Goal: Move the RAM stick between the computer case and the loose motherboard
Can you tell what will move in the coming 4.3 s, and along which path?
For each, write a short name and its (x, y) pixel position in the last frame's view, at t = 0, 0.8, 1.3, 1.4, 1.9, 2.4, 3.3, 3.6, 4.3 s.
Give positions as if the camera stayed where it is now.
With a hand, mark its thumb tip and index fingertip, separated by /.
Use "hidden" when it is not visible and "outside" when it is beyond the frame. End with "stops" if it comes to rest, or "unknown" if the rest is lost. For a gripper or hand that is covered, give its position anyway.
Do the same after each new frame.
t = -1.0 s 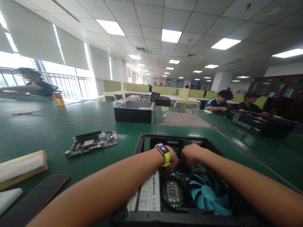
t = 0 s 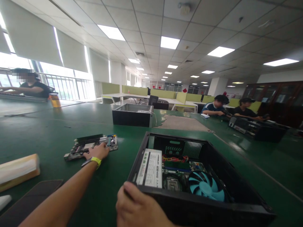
black open computer case with blue fan: (210, 154) (222, 139) stops
loose motherboard: (114, 157) (154, 171) (160, 177) (160, 178) (160, 179) (160, 175) (160, 176) (161, 177) (104, 142)
green RAM stick: (110, 146) (149, 155) (155, 158) (155, 158) (155, 158) (155, 153) (173, 153) (203, 131) (212, 131)

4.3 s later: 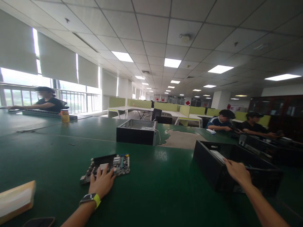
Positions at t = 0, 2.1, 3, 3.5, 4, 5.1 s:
black open computer case with blue fan: (234, 167) (175, 225) (175, 225) (175, 225) hidden (225, 167)
loose motherboard: (107, 169) (105, 173) (105, 173) (105, 173) (106, 170) (166, 222)
green RAM stick: (224, 160) hidden hidden (188, 167) hidden (190, 189)
right hand: (226, 159)/(225, 160) (186, 192)/(184, 190) (187, 199)/(185, 193) (179, 175)/(169, 178) unknown

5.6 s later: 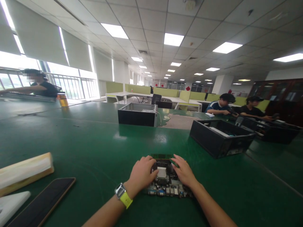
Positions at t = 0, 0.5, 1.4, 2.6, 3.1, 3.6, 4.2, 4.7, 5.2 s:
black open computer case with blue fan: (222, 138) (222, 138) (222, 138) (222, 138) (220, 137) (216, 149) (205, 176) (185, 184) (185, 184)
loose motherboard: (167, 179) (167, 178) (167, 178) (155, 166) (115, 148) (110, 145) stops
green RAM stick: (164, 160) (163, 160) (163, 160) (198, 155) (219, 128) (200, 146) (150, 192) (181, 160) hidden
left hand: (159, 172)/(157, 165) (156, 169)/(151, 153) (156, 170)/(153, 154) (164, 190)/(171, 176) (125, 157)/(127, 150) (126, 145)/(125, 139) (172, 123)/(172, 122) (175, 164)/(174, 161) (168, 180)/(171, 177)
right hand: (173, 165)/(170, 160) (174, 163)/(172, 157) (174, 164)/(172, 155) (193, 152)/(187, 151) (218, 130)/(220, 132) unknown

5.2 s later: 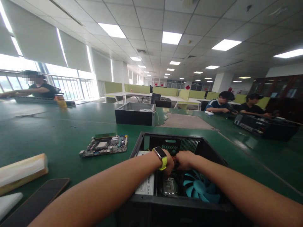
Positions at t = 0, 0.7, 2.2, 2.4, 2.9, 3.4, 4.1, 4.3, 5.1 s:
left hand: (162, 180)/(164, 176) (167, 176)/(167, 173) unknown
right hand: (178, 171)/(177, 166) (182, 162)/(178, 161) (182, 166)/(180, 162) (182, 165)/(180, 162) (183, 166)/(181, 162) (183, 165)/(181, 162) (180, 166)/(180, 161) (178, 156)/(182, 156) (117, 216)/(117, 207)

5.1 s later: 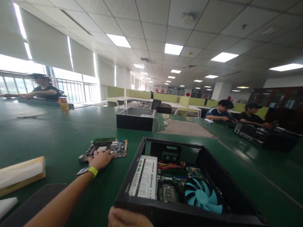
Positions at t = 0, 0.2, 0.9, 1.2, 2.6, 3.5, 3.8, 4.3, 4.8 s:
black open computer case with blue fan: (182, 189) (194, 178) (232, 149) stops
loose motherboard: (104, 151) (107, 151) (163, 190) stops
green RAM stick: hidden hidden hidden (184, 167) (175, 170) stops
left hand: (115, 154)/(111, 153) (117, 155)/(114, 155) (171, 212)/(169, 202) (177, 204)/(170, 199) (154, 176)/(153, 161) stops
right hand: (115, 226)/(115, 217) (140, 204)/(140, 185) (208, 165)/(207, 166) (180, 166)/(177, 169) (174, 172)/(174, 166) stops

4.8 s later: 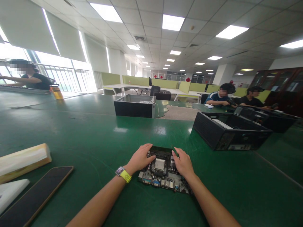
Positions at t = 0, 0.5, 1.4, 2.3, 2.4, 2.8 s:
left hand: (155, 156)/(153, 145) (154, 156)/(153, 145) (180, 197)/(181, 179) (157, 161)/(154, 146) stops

